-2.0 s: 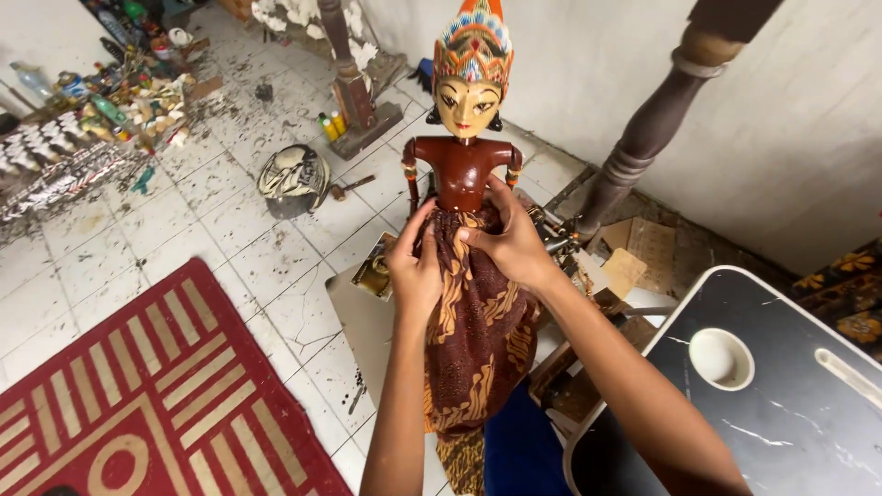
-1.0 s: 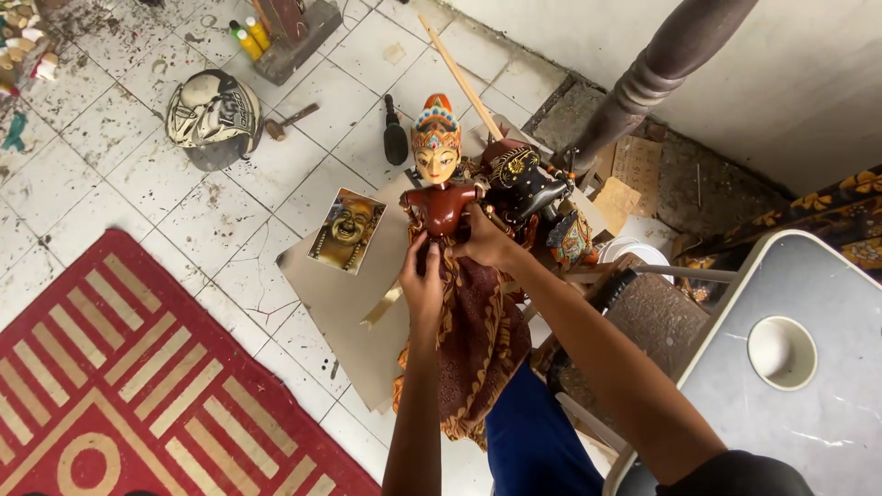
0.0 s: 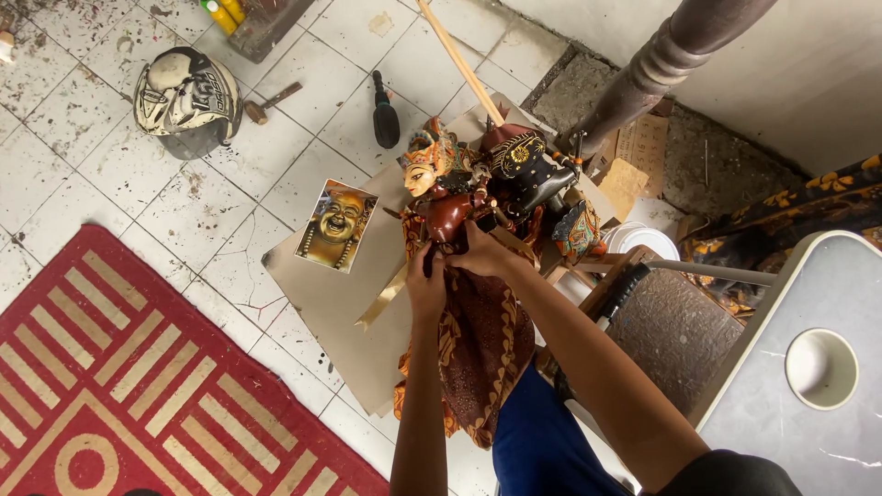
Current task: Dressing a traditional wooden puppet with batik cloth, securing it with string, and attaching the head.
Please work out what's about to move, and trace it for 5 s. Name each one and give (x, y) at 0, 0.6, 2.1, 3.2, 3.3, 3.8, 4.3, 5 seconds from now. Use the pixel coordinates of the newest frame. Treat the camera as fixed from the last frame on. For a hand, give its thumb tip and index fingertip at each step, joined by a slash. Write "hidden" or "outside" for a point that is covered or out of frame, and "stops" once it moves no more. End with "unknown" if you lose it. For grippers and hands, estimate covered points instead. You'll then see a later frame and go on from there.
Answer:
wooden puppet with orange crown and batik skirt: (456, 258) (445, 263) (453, 261) (483, 280) (483, 280) (483, 280) (483, 280) hidden
left hand: (438, 254)/(430, 241) (438, 241)/(416, 237) (425, 238)/(419, 232) outside outside outside outside unknown
right hand: (439, 261)/(458, 220) (439, 274)/(453, 231) (474, 214)/(468, 214) outside outside outside outside outside

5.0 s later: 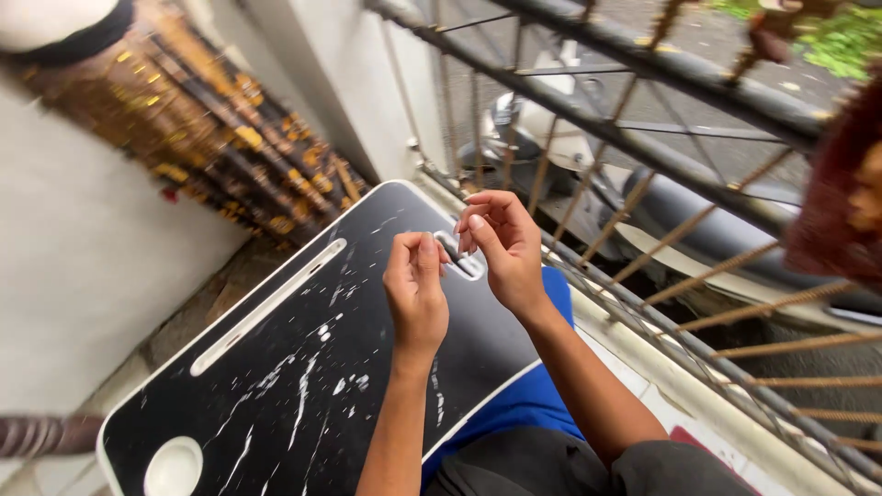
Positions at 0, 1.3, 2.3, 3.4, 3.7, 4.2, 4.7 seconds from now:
maroon and orange batik cloth: (846, 193) (846, 193) outside outside outside (674, 251) (370, 192)
left hand: (424, 237)/(439, 251) outside (865, 298)/(849, 321) outside outside (716, 260)/(676, 187) (408, 244)/(374, 201)
right hand: (474, 219)/(470, 201) outside outside outside outside (791, 248)/(742, 241) (459, 220)/(457, 181)

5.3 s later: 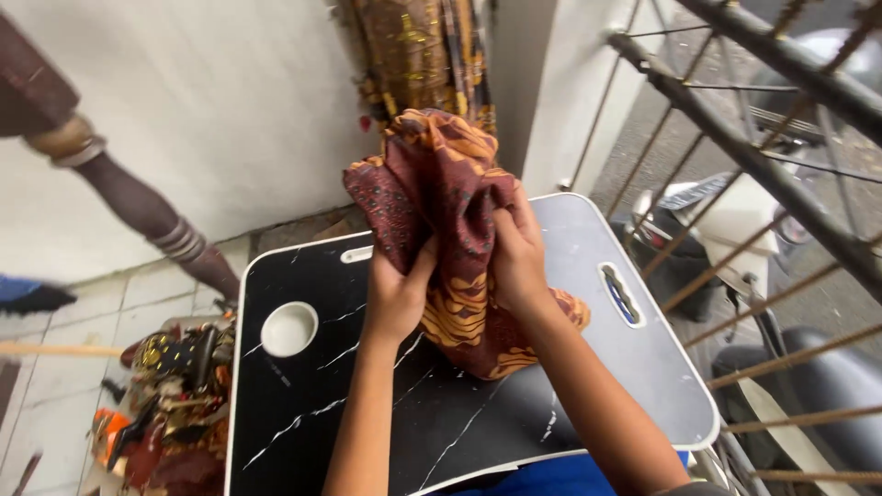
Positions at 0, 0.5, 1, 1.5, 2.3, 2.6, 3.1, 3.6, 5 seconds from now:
maroon and orange batik cloth: (452, 237) (469, 265) (408, 249) (419, 243) (424, 235) (420, 229) (431, 229) (416, 214) (433, 187)
left hand: (434, 240)/(426, 207) (462, 281)/(448, 250) (376, 245)/(324, 231) (348, 262)/(338, 239) (407, 267)/(392, 238) (406, 259)/(398, 245) (404, 269)/(392, 253) (405, 246)/(400, 229) (356, 185)/(330, 145)
right hand: (489, 210)/(487, 180) (472, 184)/(479, 167) (448, 244)/(449, 209) (480, 226)/(477, 215) (455, 270)/(459, 239) (437, 286)/(462, 199) (480, 228)/(479, 217) (457, 237)/(443, 236) (512, 159)/(518, 171)

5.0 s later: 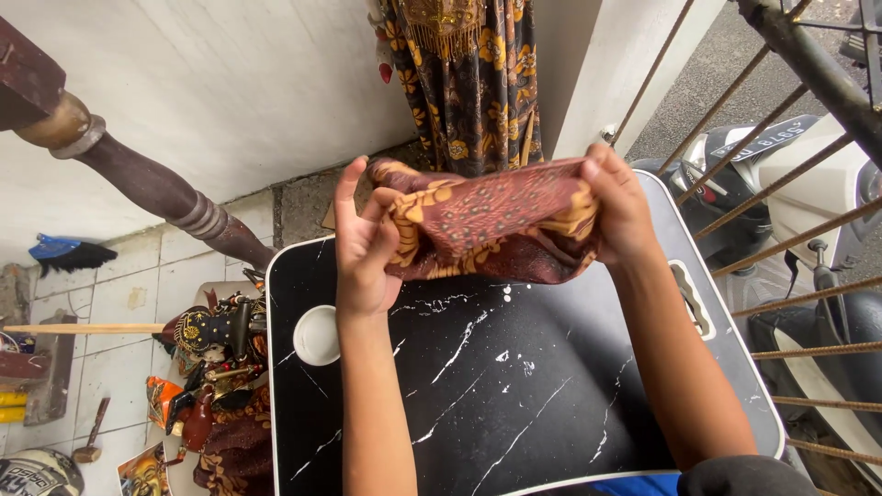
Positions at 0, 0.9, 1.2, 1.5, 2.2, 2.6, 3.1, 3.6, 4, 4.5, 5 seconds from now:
maroon and orange batik cloth: (489, 220) (505, 231) (502, 238) (524, 216) (488, 188) (495, 212) (485, 250) (491, 259) (523, 226) (491, 223) (486, 257)
left hand: (393, 225)/(356, 161) (409, 181)/(427, 174) (404, 175)/(414, 155) (443, 198)/(405, 170) (424, 170)/(443, 160) (460, 165)/(483, 169) (427, 173)/(453, 176) (449, 181)/(458, 201) (463, 253)/(426, 222) (384, 171)/(390, 154) (407, 193)/(437, 189)
right hand: (585, 165)/(592, 180) (536, 185)/(521, 180) (551, 134)/(515, 151) (563, 129)/(538, 136) (547, 148)/(541, 157) (506, 210)/(527, 107) (553, 213)/(514, 187) (517, 224)/(492, 201) (588, 144)/(571, 132) (532, 195)/(519, 201) (562, 207)/(534, 184)

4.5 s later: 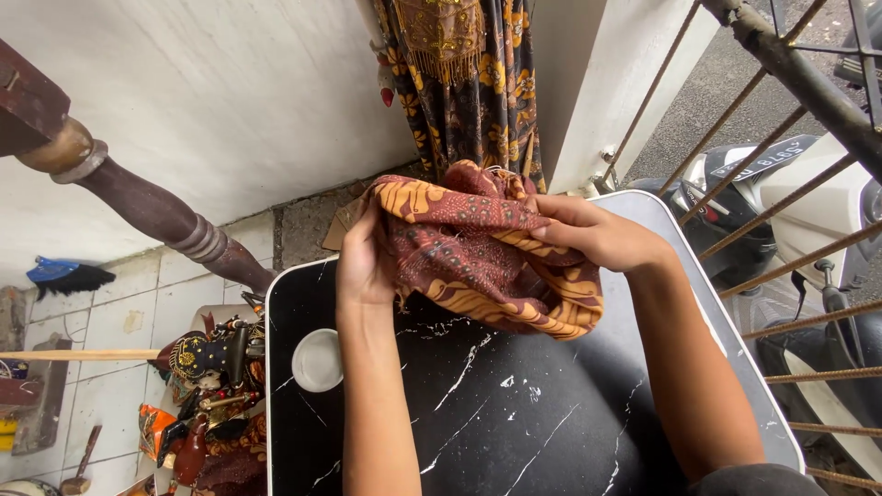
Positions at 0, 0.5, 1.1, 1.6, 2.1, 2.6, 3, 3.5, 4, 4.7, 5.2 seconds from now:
maroon and orange batik cloth: (489, 251) (485, 285) (512, 286) (496, 231) (490, 223) (490, 286) (490, 285) (516, 198) (492, 186) (483, 243) (520, 226)
left hand: (381, 198)/(387, 181) (404, 220)/(434, 216) (407, 192)/(405, 201) (410, 204)/(420, 198) (409, 191)/(421, 183) (411, 199)/(424, 197) (418, 191)/(420, 186) (482, 251)/(445, 242) (404, 194)/(415, 182) (400, 196)/(408, 191) (502, 266)/(457, 215)
right hand: (531, 222)/(517, 229) (562, 234)/(532, 211) (543, 199)/(534, 216) (551, 253)/(529, 241) (511, 196)/(513, 156) (548, 219)/(531, 180) (509, 230)/(491, 209) (586, 163)/(587, 169) (575, 182)/(572, 141) (547, 209)/(509, 179) (580, 170)/(572, 132)

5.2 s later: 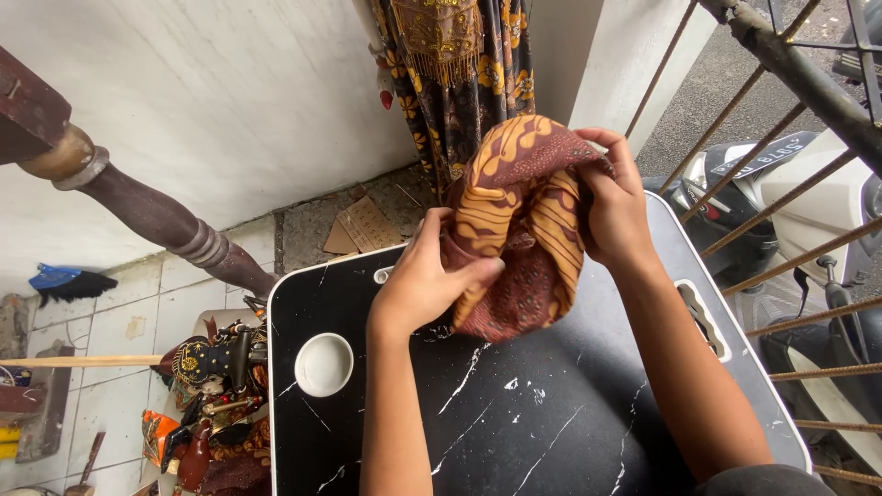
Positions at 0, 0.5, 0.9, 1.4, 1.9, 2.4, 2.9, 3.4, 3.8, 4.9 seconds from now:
maroon and orange batik cloth: (521, 227) (488, 220) (489, 254) (513, 268) (480, 215) (481, 227) (486, 256) (475, 243) (483, 262) (483, 235)
left hand: (504, 268)/(458, 218) (398, 230)/(412, 215) (433, 212)/(447, 210) (409, 214)/(410, 205) (441, 239)/(418, 177) (436, 240)/(438, 202) (391, 218)/(408, 198) (442, 209)/(456, 219) (415, 199)/(431, 202) (436, 218)/(422, 193)
right hand: (580, 171)/(572, 133) (573, 207)/(558, 146) (529, 223)/(508, 206) (558, 183)/(541, 169) (544, 217)/(535, 168) (498, 263)/(504, 155) (557, 186)/(548, 168) (503, 259)/(506, 165) (547, 242)/(537, 190) (559, 212)/(551, 164)

